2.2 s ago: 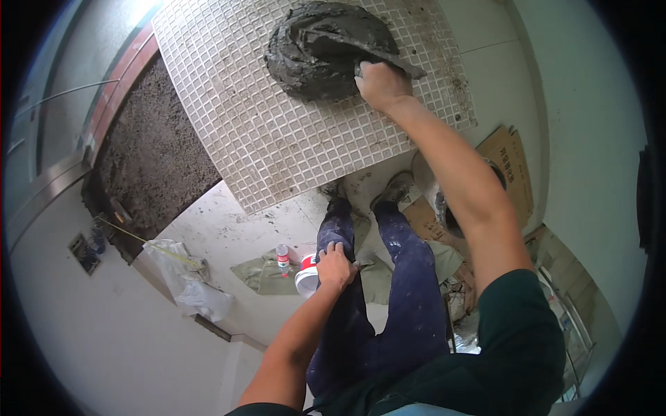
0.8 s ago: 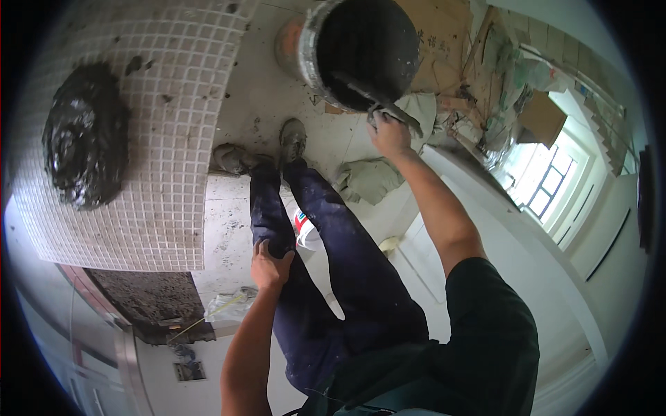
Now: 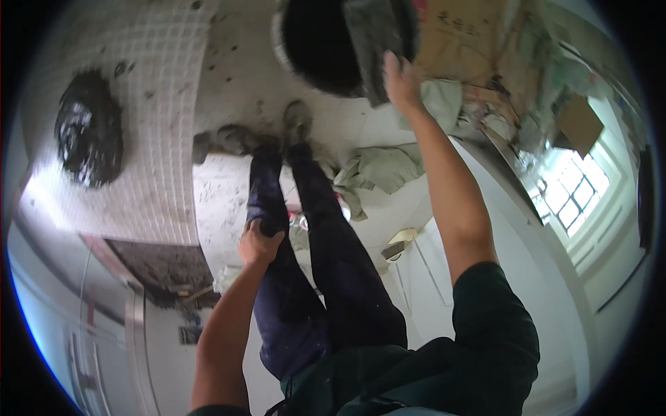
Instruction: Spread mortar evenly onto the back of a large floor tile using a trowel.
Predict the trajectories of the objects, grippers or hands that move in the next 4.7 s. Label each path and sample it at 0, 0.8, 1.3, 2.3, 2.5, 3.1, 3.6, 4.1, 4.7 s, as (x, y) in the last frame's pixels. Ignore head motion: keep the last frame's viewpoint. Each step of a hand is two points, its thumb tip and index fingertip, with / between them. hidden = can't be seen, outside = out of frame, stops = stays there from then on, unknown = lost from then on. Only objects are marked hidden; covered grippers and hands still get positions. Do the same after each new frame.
rectangular steel trowel: (375, 47) (404, 35) (348, 125) (440, 144) (333, 104) (84, 118) (60, 150) (76, 108) (133, 65)
left hand: (281, 234)/(259, 221) (285, 233)/(263, 222) (288, 234)/(266, 221) (297, 219)/(278, 209) (271, 221)/(257, 218) (185, 221)/(191, 228) (193, 217)/(195, 223) (189, 216)/(195, 218) (189, 216)/(194, 212)
right hand: (390, 55)/(388, 66) (407, 62)/(397, 66) (343, 134)/(351, 116) (445, 151)/(445, 153) (346, 134)/(353, 137) (70, 124)/(84, 113) (59, 160)/(59, 140) (75, 122)/(83, 99) (129, 68)/(149, 67)

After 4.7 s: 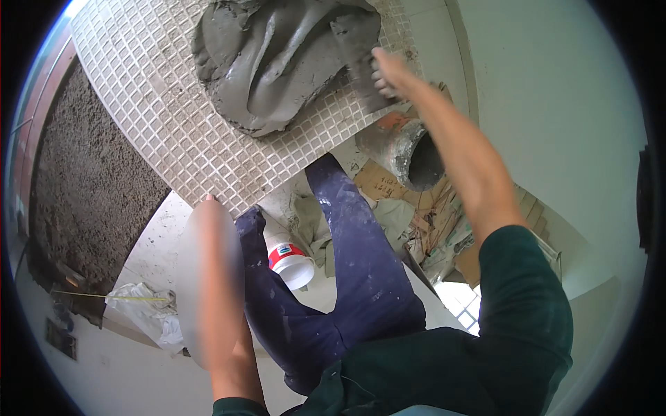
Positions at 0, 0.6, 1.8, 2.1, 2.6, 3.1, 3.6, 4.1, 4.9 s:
rectangular steel trowel: (364, 60) (308, 135) (377, 84) (356, 18) (254, 110) (277, 144) outside (355, 32) (286, 68)
left hand: (208, 197)/(202, 198) (201, 200)/(199, 200) (183, 206)/(190, 206) (155, 194)/(167, 189) (164, 178)/(179, 178) (168, 168)/(188, 160) (173, 178)/(191, 171) (163, 185)/(178, 178) (155, 190)/(170, 184)
right hand: (366, 59)/(363, 73) (327, 121)/(330, 140) (392, 83)/(385, 96) (374, 13)/(368, 25) (252, 93)/(265, 103) (290, 165)/(296, 152) outside (362, 25)/(362, 41) (299, 68)/(301, 83)

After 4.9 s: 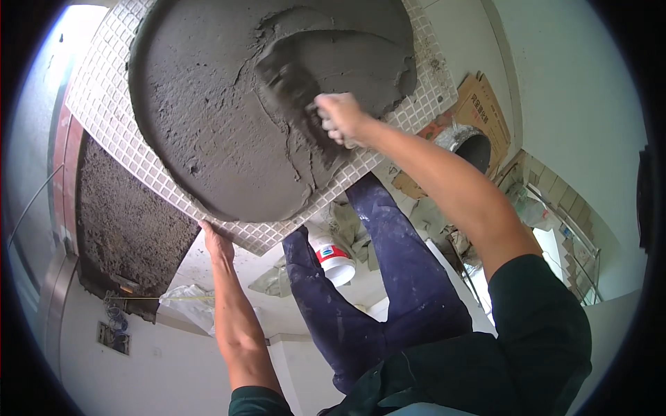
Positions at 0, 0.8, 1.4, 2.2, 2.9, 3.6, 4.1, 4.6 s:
rectangular steel trowel: (302, 104) (407, 77) (347, 10) (165, 111) (278, 41) (267, 176) (160, 78) outside
left hand: (199, 221)/(212, 211) (201, 212)/(214, 203) (199, 225)/(214, 213) (210, 210)/(227, 204) (209, 215)/(229, 206) (210, 204)/(231, 196) (223, 202)/(240, 195) (218, 210)/(236, 200)
right hand: (316, 102)/(321, 118) (403, 81)/(406, 89) (366, 9)/(363, 26) (170, 97)/(184, 103) (290, 29)/(297, 48) (273, 176)/(288, 160) (172, 88)/(176, 72) outside

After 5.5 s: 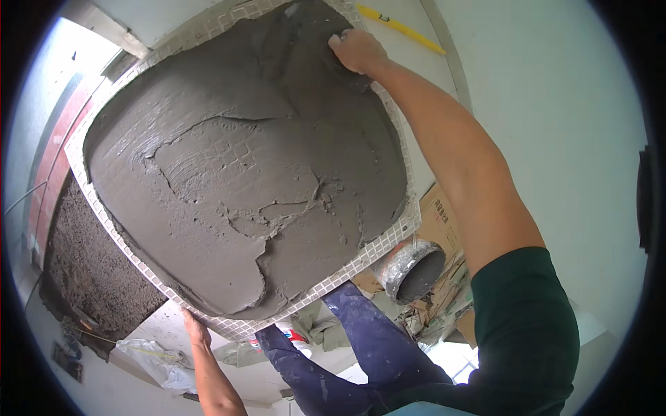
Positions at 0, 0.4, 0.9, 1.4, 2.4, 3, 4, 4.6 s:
rectangular steel trowel: (331, 44) (327, 96) (334, 73) (165, 124) (103, 139) (193, 20) outside (358, 19)
left hand: (180, 307)/(191, 298) (179, 303)/(190, 295) (182, 301)/(194, 295) (193, 297)/(207, 292) (283, 357)/(268, 353) (309, 351)/(278, 351) (309, 347)/(278, 351) (306, 352)/(272, 356)
right hand: (330, 38)/(341, 44) (342, 91)/(350, 108) (351, 65)/(348, 82) (170, 102)/(180, 121) (97, 139)/(116, 115) (182, 19)/(211, 10) outside (372, 12)/(377, 27)

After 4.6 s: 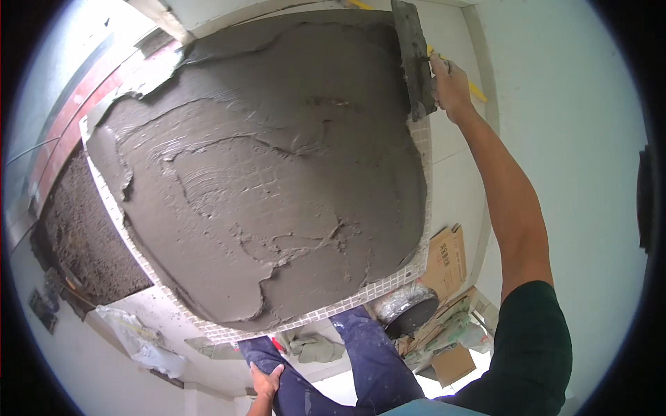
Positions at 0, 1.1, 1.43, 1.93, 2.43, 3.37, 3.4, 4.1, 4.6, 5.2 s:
rectangular steel trowel: (414, 59) (108, 142) (93, 148) (190, 232) (129, 214) (175, 234) (181, 236) (246, 312) (258, 333) (207, 343)
left hand: (283, 368)/(249, 364) (284, 365)/(256, 359) (285, 367)/(258, 360) (283, 367)/(255, 358) (285, 365)/(257, 357) (284, 363)/(258, 355) (285, 363)/(258, 355) (277, 367)/(253, 359) (263, 377)/(242, 363) (268, 380)/(248, 366)
right hand: (431, 56)/(431, 73) (97, 143)/(124, 127) (88, 159)/(110, 145) (202, 228)/(202, 215) (131, 231)/(143, 207) (187, 246)/(189, 232) (195, 251)/(197, 237) (267, 326)/(267, 318) (275, 341)/(275, 338) (220, 347)/(219, 343)

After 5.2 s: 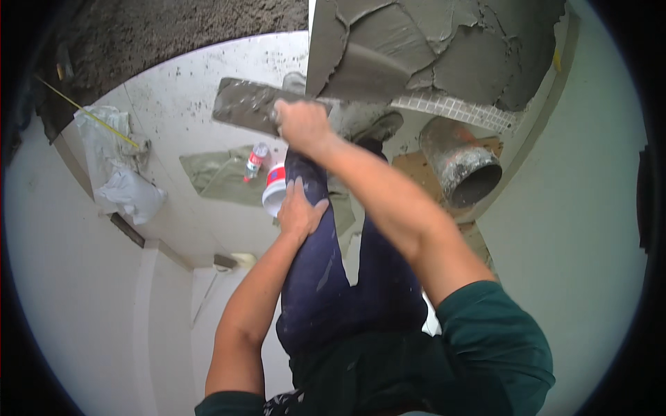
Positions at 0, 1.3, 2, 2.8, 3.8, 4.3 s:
rectangular steel trowel: (268, 108) (461, 74) (466, 120) (404, 126) (479, 80) (487, 125)
left hand: (323, 203)/(296, 178) (318, 212)/(287, 175) (320, 212)/(293, 177) (326, 215)/(298, 184) (281, 177)/(254, 137) (304, 171)/(271, 132)
right hand: (290, 119)/(291, 112) (453, 60)/(439, 71) (460, 119)/(448, 126) (409, 135)/(408, 140) (471, 78)/(462, 83) (488, 125)/(477, 126)

